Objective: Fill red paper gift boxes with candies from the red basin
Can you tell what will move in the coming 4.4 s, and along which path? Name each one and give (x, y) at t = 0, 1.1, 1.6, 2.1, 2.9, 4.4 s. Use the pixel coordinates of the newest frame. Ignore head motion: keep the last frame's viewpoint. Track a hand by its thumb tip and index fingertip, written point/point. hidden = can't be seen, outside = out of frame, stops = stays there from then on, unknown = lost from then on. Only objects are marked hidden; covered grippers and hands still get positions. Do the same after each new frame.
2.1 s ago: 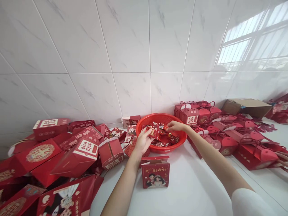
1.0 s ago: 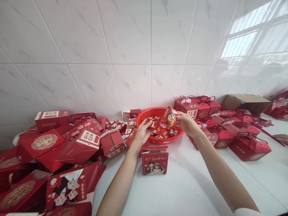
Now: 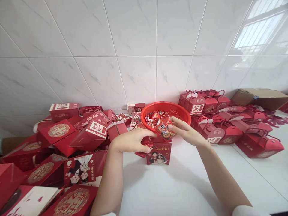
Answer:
red gift box with cartoon couple: (159, 152) (156, 148) (155, 149) (154, 150) (155, 150) (154, 147)
handful of red wrapped candies: (147, 143) (145, 143) (142, 143) (141, 143) (153, 129) hidden
red and gold snack packet: (165, 128) (160, 125) (157, 126) (155, 130) hidden hidden
left hand: (152, 149)/(160, 140) (148, 150)/(156, 147) (145, 149)/(152, 144) (144, 149)/(151, 131) (158, 132)/(160, 129) (151, 140)/(148, 137)
right hand: (168, 125)/(167, 127) (163, 124)/(163, 124) (162, 127)/(159, 124) (157, 132)/(158, 131) (161, 138)/(159, 131) (160, 141)/(163, 143)

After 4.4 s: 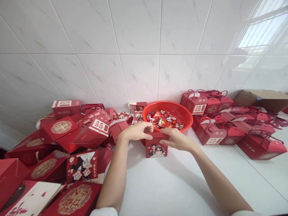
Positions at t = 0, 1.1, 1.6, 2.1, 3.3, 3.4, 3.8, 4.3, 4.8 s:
red gift box with cartoon couple: (157, 146) outside hidden hidden hidden (284, 139) stops
red double-happiness box with cord handles: (94, 133) (94, 133) (94, 133) (88, 136) (156, 156) (164, 157) (166, 152) stops
left hand: (153, 139)/(150, 136) (159, 130)/(157, 127) (152, 126)/(153, 123) (110, 108)/(109, 104) (161, 133)/(166, 136) (167, 137)/(172, 141) (168, 139)/(170, 137) (151, 137)/(161, 139) (148, 144)/(161, 137)
right hand: (162, 140)/(165, 142) outside unknown

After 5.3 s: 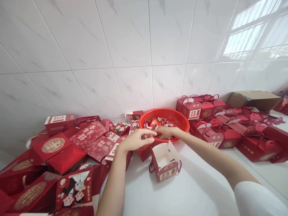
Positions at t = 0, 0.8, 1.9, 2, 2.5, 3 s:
left hand: (155, 139)/(157, 135) (154, 125)/(154, 119) (159, 121)/(159, 120) (158, 120)/(158, 118) (159, 122)/(158, 121) (161, 126)/(159, 120)
right hand: (159, 139)/(153, 137) (158, 126)/(159, 127) (160, 123)/(158, 120) (161, 123)/(160, 120) (164, 139)/(156, 138) (158, 117)/(155, 120)

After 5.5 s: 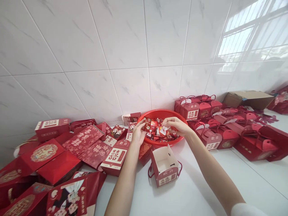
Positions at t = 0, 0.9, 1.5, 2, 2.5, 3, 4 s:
handful of red wrapped candies: (148, 125) (146, 125) (146, 124) (148, 126) (161, 138) (164, 163) hidden
small red and white wrapped candies: hidden hidden (157, 126) (166, 138) (169, 140) hidden hidden
left hand: (146, 123)/(144, 120) (145, 122)/(143, 120) (145, 122)/(144, 120) (146, 124)/(145, 121) (166, 142)/(167, 136) (158, 157)/(160, 157) (157, 155)/(160, 157)
right hand: (164, 126)/(165, 128) (157, 141)/(153, 138) (154, 127)/(157, 127) (167, 136)/(162, 140) (165, 138)/(166, 135) (167, 150)/(164, 153) (170, 164)/(166, 161)

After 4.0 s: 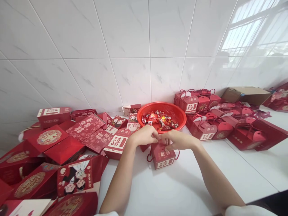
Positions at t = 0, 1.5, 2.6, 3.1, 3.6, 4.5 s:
red double-happiness box with cord handles: (163, 154) (168, 156) (212, 147) (234, 139) stops
red double-happiness box with cord handles: (117, 144) (117, 144) (117, 144) (117, 144) (117, 144) (134, 134)
left hand: (156, 142)/(159, 144) (162, 153)/(169, 144) (184, 147)/(190, 134) (151, 123)/(153, 114) (126, 123)/(126, 118) (115, 125)/(116, 132)
right hand: (168, 150)/(163, 147) (171, 144)/(167, 140) (218, 133)/(216, 137) (234, 124)/(236, 128) unknown

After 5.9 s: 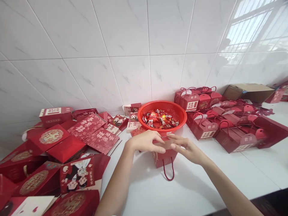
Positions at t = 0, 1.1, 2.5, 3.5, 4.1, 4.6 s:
left hand: (165, 151)/(166, 148) (156, 149)/(157, 141) (151, 132)/(153, 126) (150, 110)/(146, 120) stops
right hand: (169, 148)/(166, 153) (164, 117)/(161, 117) (153, 111)/(153, 111) (158, 105)/(156, 105) (163, 116)/(163, 115) (162, 120)/(160, 118)

